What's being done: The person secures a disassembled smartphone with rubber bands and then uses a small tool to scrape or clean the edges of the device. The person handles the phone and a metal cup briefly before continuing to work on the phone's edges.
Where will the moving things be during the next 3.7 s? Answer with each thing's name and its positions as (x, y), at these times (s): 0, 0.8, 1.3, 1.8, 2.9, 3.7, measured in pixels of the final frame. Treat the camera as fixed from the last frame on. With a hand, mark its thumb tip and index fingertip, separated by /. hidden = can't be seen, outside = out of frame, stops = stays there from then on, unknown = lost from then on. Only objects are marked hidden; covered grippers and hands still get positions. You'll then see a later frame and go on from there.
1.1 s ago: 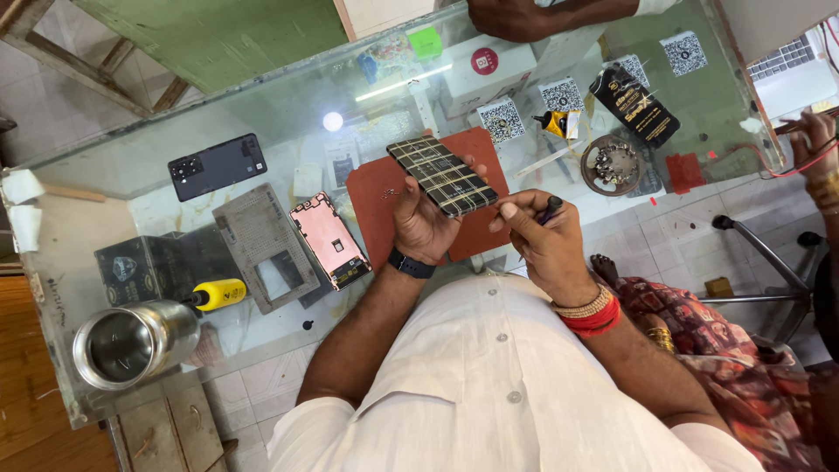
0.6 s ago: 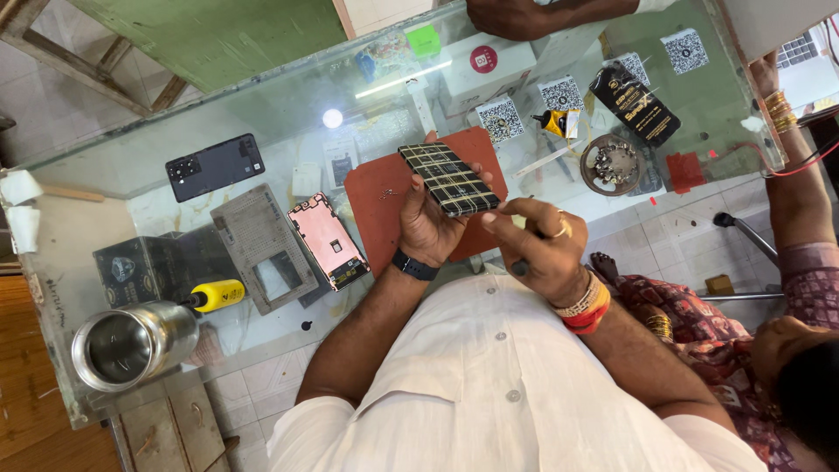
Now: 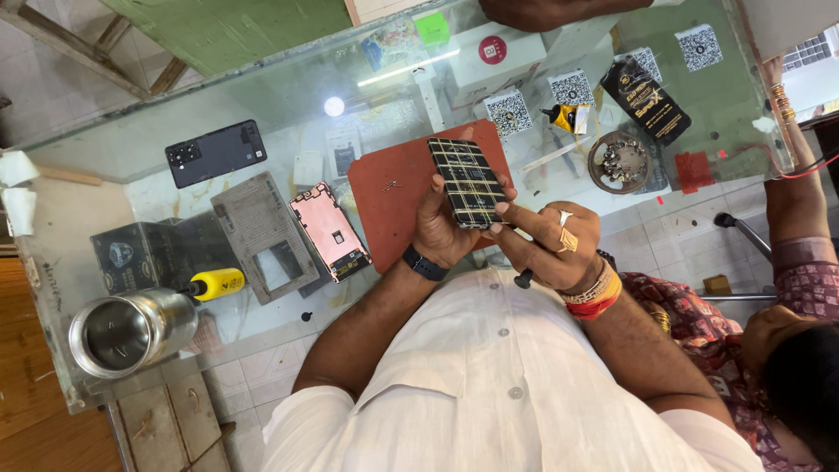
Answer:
black smartphone wrapped in rubber bands: (468, 182) (482, 187) (486, 188) (473, 187) (465, 185) (460, 175)
small black-handled screwdriver tool: (524, 277) (516, 298) (522, 297) (554, 282) (552, 260) (518, 272)
left hand: (432, 176)/(468, 132) (446, 179)/(480, 136) (454, 180)/(484, 136) (429, 175)/(479, 135) (425, 184)/(458, 125) (475, 208)/(420, 122)
right hand: (501, 232)/(493, 226) (497, 258)/(508, 263) (495, 254)/(500, 256) (511, 241)/(517, 237) (503, 233)/(525, 226) (499, 232)/(501, 219)

